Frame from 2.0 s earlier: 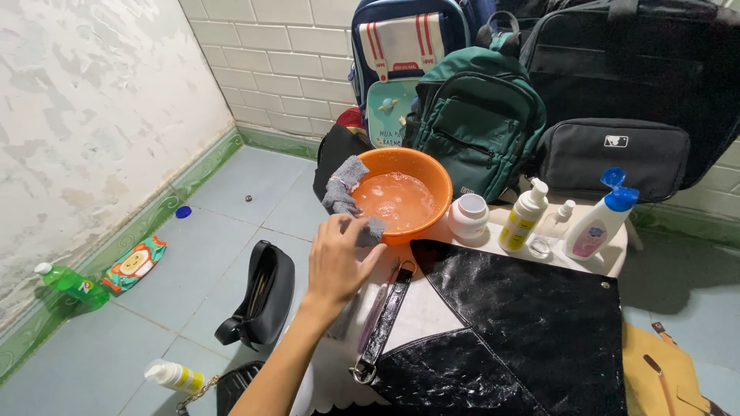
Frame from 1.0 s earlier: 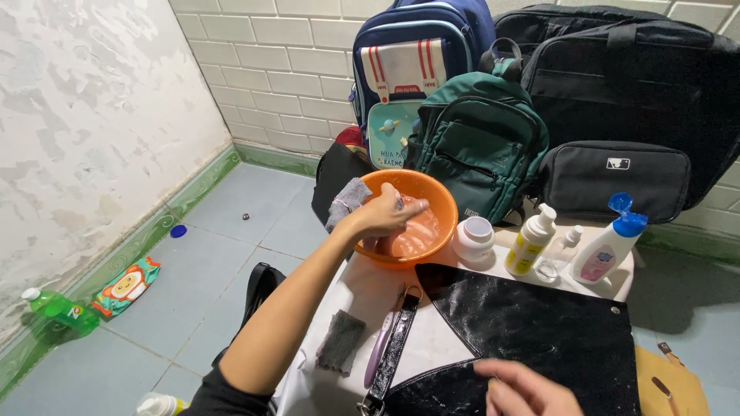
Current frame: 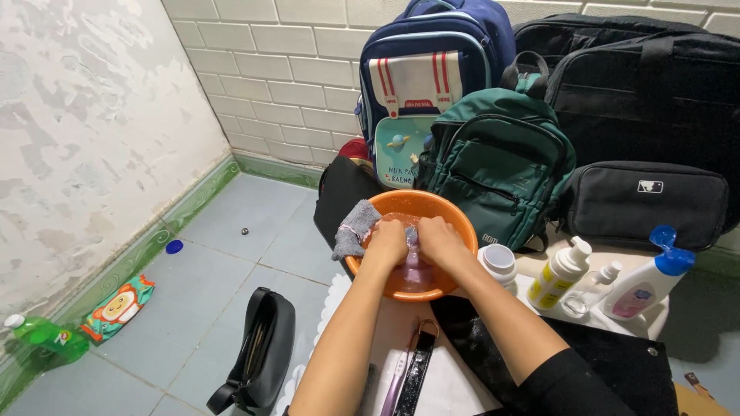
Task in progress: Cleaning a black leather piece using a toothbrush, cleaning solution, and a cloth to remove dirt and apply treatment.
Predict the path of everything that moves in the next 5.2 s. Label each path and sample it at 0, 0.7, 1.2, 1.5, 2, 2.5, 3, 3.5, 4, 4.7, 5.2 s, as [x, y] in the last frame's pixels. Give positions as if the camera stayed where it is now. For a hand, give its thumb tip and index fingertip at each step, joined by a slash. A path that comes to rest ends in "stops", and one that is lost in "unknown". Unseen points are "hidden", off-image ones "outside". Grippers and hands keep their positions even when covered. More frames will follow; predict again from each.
pink and gray two-sided cloth: [413, 257] [411, 248] [412, 277] [411, 247] [408, 280] [411, 229] [415, 262] [414, 227] [396, 256] [414, 242] [400, 249]
left hand: [399, 245]/[397, 235] [389, 242]/[396, 233] [397, 252]/[399, 251] [384, 236]/[389, 229] [399, 254]/[402, 251] [391, 214]/[393, 214] [402, 246]/[400, 243] [412, 210]/[413, 208] [397, 238]/[404, 229] [397, 229]/[400, 219] [406, 232]/[407, 220]
right hand: [428, 252]/[424, 239] [439, 248]/[431, 238] [422, 249]/[416, 249] [438, 221]/[427, 225] [413, 255]/[411, 256] [430, 198]/[426, 200] [423, 255]/[420, 250] [415, 207]/[415, 208] [436, 217]/[423, 192] [423, 227]/[419, 221] [427, 233]/[421, 205]

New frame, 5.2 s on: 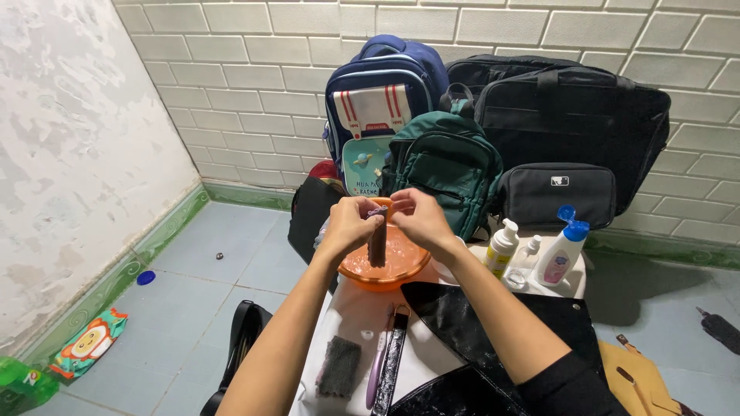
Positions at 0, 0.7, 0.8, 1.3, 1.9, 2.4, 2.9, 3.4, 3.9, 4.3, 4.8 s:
pink and gray two-sided cloth: [377, 236] [384, 214] [384, 213] [382, 221] [382, 221] [375, 221] [379, 231] [383, 232] [387, 231] [390, 223] [389, 203]
left hand: [380, 221]/[380, 212] [380, 219]/[382, 206] [378, 215]/[381, 206] [372, 223]/[380, 217] [381, 217]/[385, 225] [378, 238]/[366, 235] [381, 235]/[375, 236] [371, 239]/[373, 232] [383, 234]/[382, 248] [376, 224]/[381, 219] [369, 200]/[375, 195]
right hand: [397, 220]/[391, 199] [392, 207]/[385, 193] [391, 205]/[385, 191] [395, 226]/[380, 202] [383, 205]/[386, 218] [381, 214]/[368, 208] [383, 224]/[382, 219] [387, 234]/[387, 222] [385, 220]/[383, 208] [388, 230]/[390, 233] [383, 212]/[393, 214]

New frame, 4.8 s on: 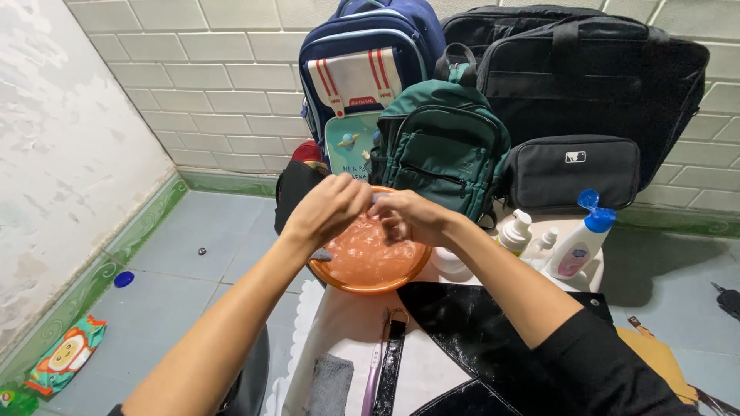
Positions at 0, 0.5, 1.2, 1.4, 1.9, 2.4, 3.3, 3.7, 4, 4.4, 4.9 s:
pink and gray two-sided cloth: [376, 200] [343, 194] [286, 144] [359, 210] [467, 405] outside outside outside outside outside outside
left hand: [353, 196]/[359, 191] [346, 209]/[340, 215] [306, 159]/[331, 162] [360, 245]/[357, 239] outside/[477, 396] outside outside outside outside outside outside
right hand: [369, 213]/[382, 215] [376, 238]/[384, 242] [490, 150]/[476, 126] [400, 235]/[395, 210] [489, 407]/[472, 382] outside outside outside outside outside outside

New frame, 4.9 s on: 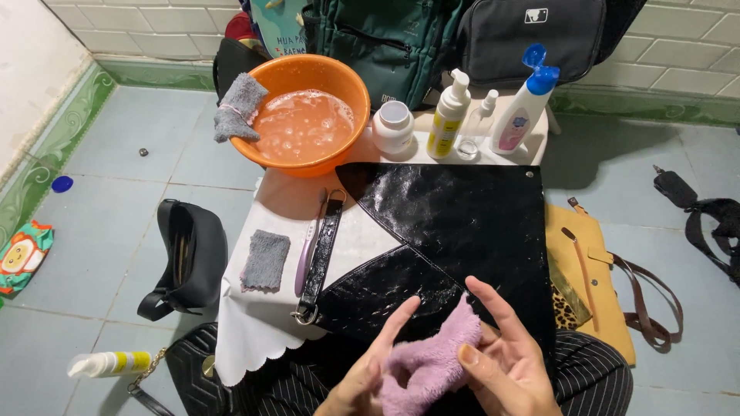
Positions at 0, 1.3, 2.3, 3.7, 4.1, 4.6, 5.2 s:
pink and gray two-sided cloth: [430, 364] [428, 317] hidden [482, 272] [429, 178] [492, 255] [504, 195]
left hand: [381, 365]/[414, 302] [389, 305]/[393, 306] [350, 196]/[352, 190] [371, 199]/[373, 170] [397, 200]/[396, 169] [401, 203]/[400, 164] [397, 204]/[395, 167]
right hand: [464, 357]/[469, 281] [448, 322]/[455, 303] [362, 197]/[371, 202] [505, 283]/[473, 274] [448, 179]/[428, 171] [516, 275]/[488, 250] [528, 206]/[511, 184]

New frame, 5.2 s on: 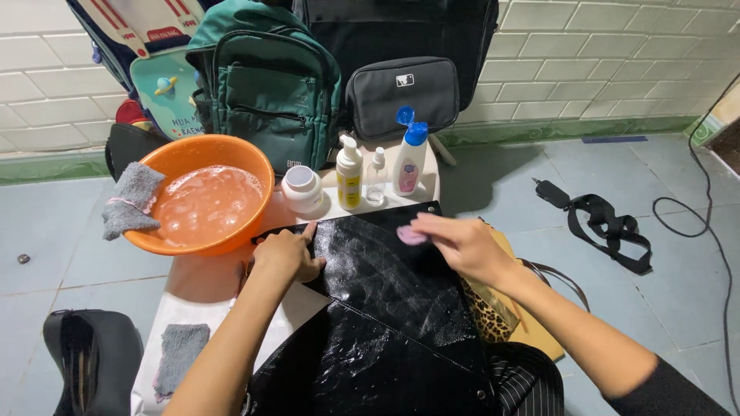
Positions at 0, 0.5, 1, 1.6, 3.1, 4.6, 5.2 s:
pink and gray two-sided cloth: [412, 233] [437, 312] [454, 342] [453, 393] outside [319, 359] [356, 352]
left hand: [319, 261]/[312, 224] [324, 257]/[314, 218] [327, 257]/[316, 222] [322, 260]/[312, 226] outside outside [244, 409]/[279, 404]
right hand: [434, 239]/[415, 222] [471, 341]/[436, 301] [467, 387]/[448, 341] [466, 409]/[453, 383] [399, 403]/outside outside/[254, 380] [345, 400]/[314, 345]

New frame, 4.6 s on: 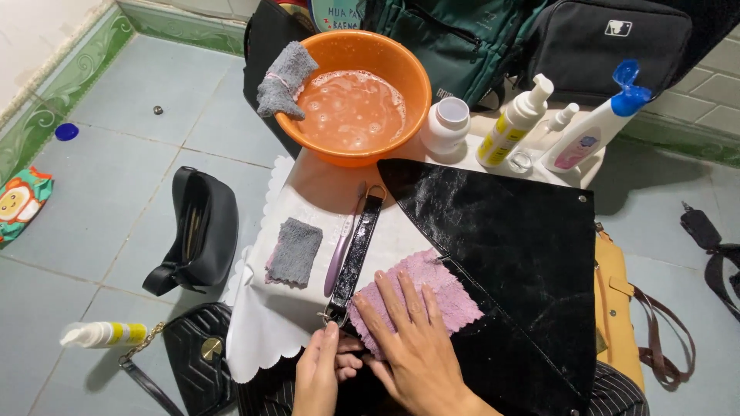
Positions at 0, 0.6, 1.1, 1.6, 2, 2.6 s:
pink and gray two-sided cloth: [419, 300] [460, 309] [511, 346] [549, 372] outside [557, 341]
left hand: [329, 330]/[349, 338] [330, 316]/[357, 323] [324, 316]/[346, 315] [317, 316]/[339, 321] [331, 327]/[345, 312] [491, 369]/[547, 361]
right hand: [370, 363]/[358, 297] [433, 347]/[423, 287] [503, 386]/[476, 325] [550, 402]/[531, 356] outside/[609, 405] outside/[525, 336]

